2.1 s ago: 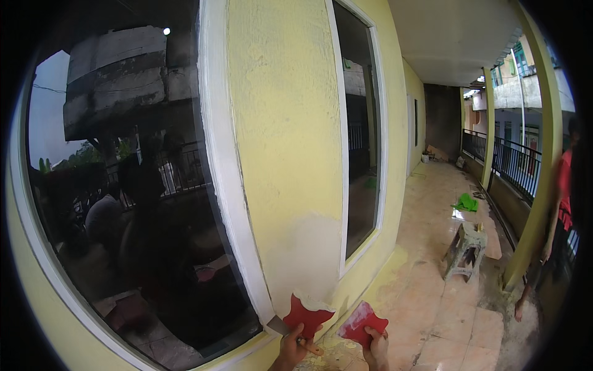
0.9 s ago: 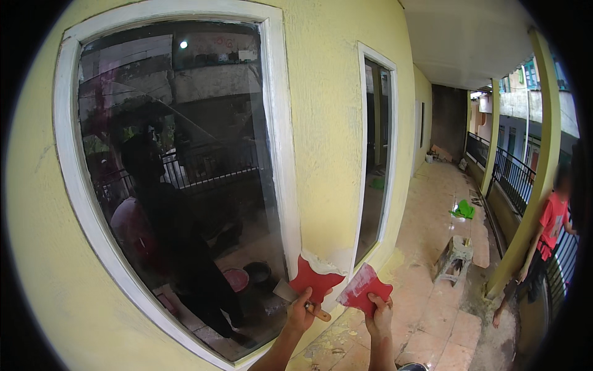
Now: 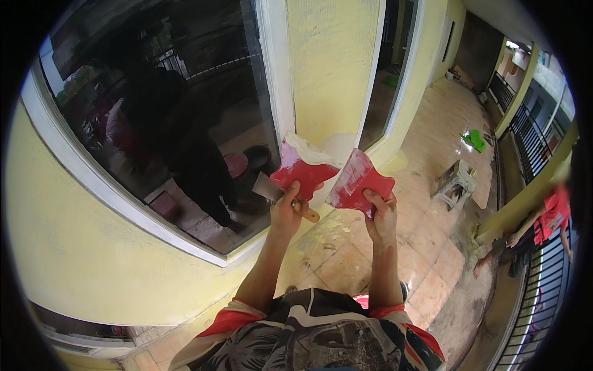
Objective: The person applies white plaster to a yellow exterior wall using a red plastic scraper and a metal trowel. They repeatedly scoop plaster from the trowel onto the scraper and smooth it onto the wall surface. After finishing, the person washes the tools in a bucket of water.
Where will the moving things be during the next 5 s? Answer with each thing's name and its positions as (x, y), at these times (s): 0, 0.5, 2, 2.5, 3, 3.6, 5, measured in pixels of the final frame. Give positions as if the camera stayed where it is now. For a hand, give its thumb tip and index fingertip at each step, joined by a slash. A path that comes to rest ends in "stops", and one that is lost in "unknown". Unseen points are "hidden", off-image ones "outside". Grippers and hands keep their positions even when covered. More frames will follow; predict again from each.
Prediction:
red plastic scraper: (303, 169) (300, 174) (224, 222) (161, 274) (131, 297) (130, 297) (124, 304)
red plastic scraper: (359, 184) (354, 182) (284, 198) (209, 235) (160, 271) (150, 269) (141, 272)
metal putty knife with wooden handle: (284, 198) (286, 204) (233, 254) (175, 301) (147, 322) (149, 323) (142, 325)
left hand: (295, 182)/(304, 179) (294, 187)/(299, 185) (228, 239)/(229, 224) (165, 289)/(167, 276) (135, 309)/(138, 297) (136, 309)/(138, 299) (133, 312)/(134, 309)
right hand: (367, 191)/(368, 182) (362, 188)/(362, 179) (293, 200)/(290, 186) (217, 239)/(213, 224) (164, 274)/(159, 258) (156, 270)/(150, 260) (146, 272)/(140, 262)

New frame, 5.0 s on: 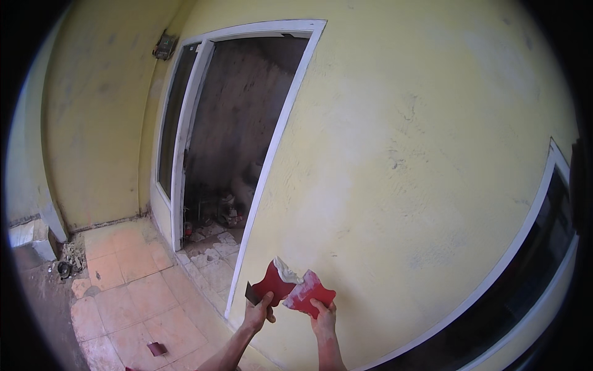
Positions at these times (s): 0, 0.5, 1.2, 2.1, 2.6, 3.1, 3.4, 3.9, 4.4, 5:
red plastic scraper: (275, 283) (274, 288) (181, 257) (124, 118) (135, 99) (151, 75) (146, 82) (144, 87) stops
red plastic scraper: (309, 294) (313, 295) (228, 272) (148, 125) (151, 104) (194, 65) (197, 57) (190, 57) (194, 53) (186, 63)
metal putty knife with wooden handle: (259, 301) (261, 311) (165, 289) (111, 133) (122, 109) (138, 85) (134, 92) stops
left hand: (272, 293)/(271, 292) (273, 298)/(273, 300) (174, 273)/(179, 272) (121, 124)/(121, 128) (130, 103)/(132, 104) (145, 77)/(150, 77) (139, 83)/(144, 83) (137, 88)/(142, 89) stops
right hand: (312, 300)/(316, 291) (318, 300)/(322, 287) (233, 279)/(239, 265) (149, 128)/(154, 125) (152, 106)/(158, 102) (194, 66)/(198, 64) (195, 59)/(196, 59) (187, 65)/(190, 56) (193, 58)/(196, 52) (182, 72)/(186, 60)

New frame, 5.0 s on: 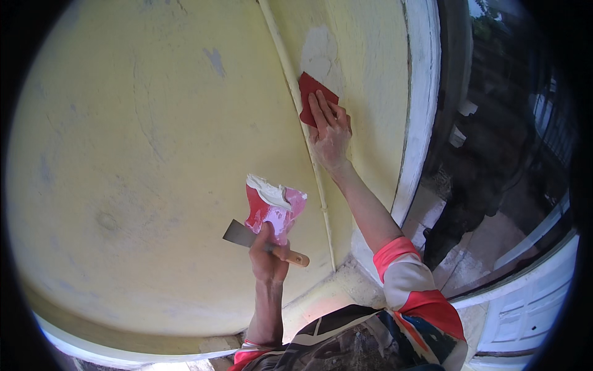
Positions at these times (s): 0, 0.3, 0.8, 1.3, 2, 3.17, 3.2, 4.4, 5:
red plastic scraper: (273, 208) (277, 207) (273, 208) (272, 208) (270, 202) (285, 212) (286, 213) (262, 216) (261, 218)
red plastic scraper: (315, 97) (328, 58) (343, 81) (325, 98) (354, 149) (309, 171) (313, 163) (304, 93) (309, 81)
left hand: (262, 225)/(271, 213) (266, 222)/(273, 210) (262, 225)/(268, 215) (261, 224)/(268, 214) (263, 221)/(266, 217) (277, 221)/(282, 217) (276, 221)/(282, 217) (256, 229)/(260, 225) (254, 230)/(259, 225)
right hand: (318, 118)/(313, 92) (337, 73)/(330, 54) (347, 96)/(343, 79) (333, 114)/(329, 92) (365, 152)/(364, 143) (321, 173)/(324, 161) (324, 166)/(326, 154) (313, 107)/(309, 87) (315, 89)/(311, 68)

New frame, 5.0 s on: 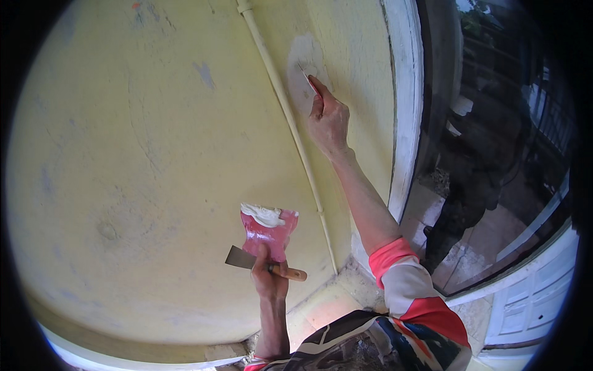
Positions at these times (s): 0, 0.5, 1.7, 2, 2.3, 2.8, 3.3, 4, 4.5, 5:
red plastic scraper: (267, 231) (268, 230) (276, 226) (285, 227) (291, 232) (278, 239) (267, 245) (268, 245) (267, 245) (264, 247)
red plastic scraper: (313, 87) (305, 93) (314, 209) (320, 203) (318, 199) (333, 125) (297, 129) (333, 107) (301, 119) (302, 109)
metal putty knife with wooden handle: (266, 265) (264, 264) (278, 256) (289, 257) (288, 262) (275, 273) (267, 276) stops
left hand: (260, 244)/(266, 238) (261, 243)/(264, 240) (279, 240)/(284, 241) (285, 239)/(293, 240) (288, 243)/(294, 240) (270, 255)/(276, 243) (260, 260)/(266, 249) stops
right hand: (320, 95)/(316, 73) (314, 114)/(307, 87) (325, 208)/(324, 193) (332, 203)/(331, 187) (331, 201)/(330, 185) (338, 130)/(339, 121) (305, 142)/(301, 123) (336, 114)/(332, 107) (307, 137)/(301, 117) (317, 122)/(304, 104)

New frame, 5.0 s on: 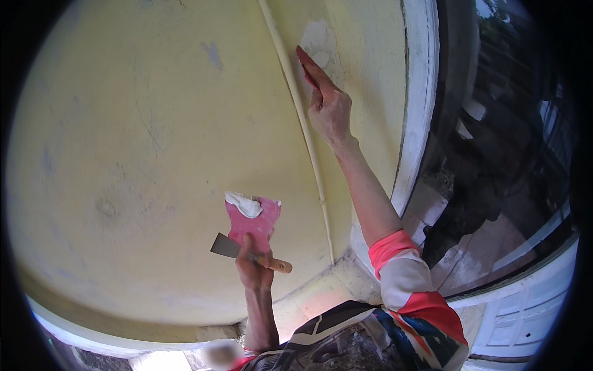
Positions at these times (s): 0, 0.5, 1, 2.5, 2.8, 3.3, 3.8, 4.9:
red plastic scraper: (251, 221) (256, 217) (231, 223) (224, 264) (230, 261) (216, 267) stops
red plastic scraper: (307, 68) (339, 91) (256, 205) (237, 249) (244, 198) (232, 164) (209, 191) (217, 192)
metal putty knife with wooden handle: (251, 255) (257, 252) (240, 250) (221, 279) (222, 276) (208, 280) stops
left hand: (246, 235)/(252, 226) (250, 233)/(254, 224) (238, 235)/(241, 235) (221, 271)/(222, 270) (222, 269)/(226, 265) (208, 273)/(211, 270) stops
right hand: (322, 84)/(309, 62) (353, 96)/(351, 86) (265, 203)/(260, 195) (243, 243)/(235, 248) (248, 201)/(247, 192) (233, 168)/(233, 162) (216, 198)/(212, 189) (226, 197)/(215, 190)

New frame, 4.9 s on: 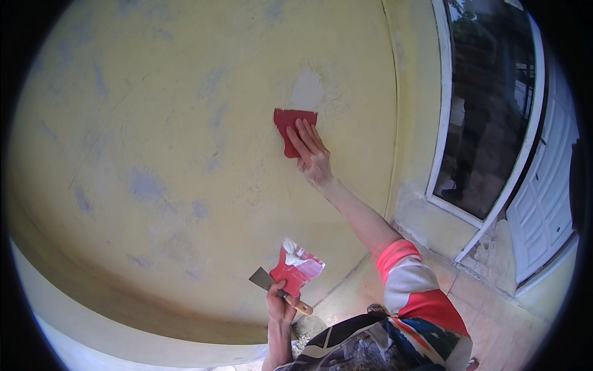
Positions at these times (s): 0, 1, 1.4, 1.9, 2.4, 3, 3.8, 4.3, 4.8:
red plastic scraper: (294, 129) (329, 98) (285, 77) (317, 76) (320, 65) (339, 90) (299, 100) (327, 77) (325, 125)
right hand: (308, 139)/(293, 122) (333, 100)/(330, 98) (290, 102)/(286, 70) (339, 91)/(315, 77) (342, 75)/(316, 58) (346, 100)/(338, 93) (321, 118)/(304, 93) (344, 93)/(321, 79) (330, 132)/(325, 124)

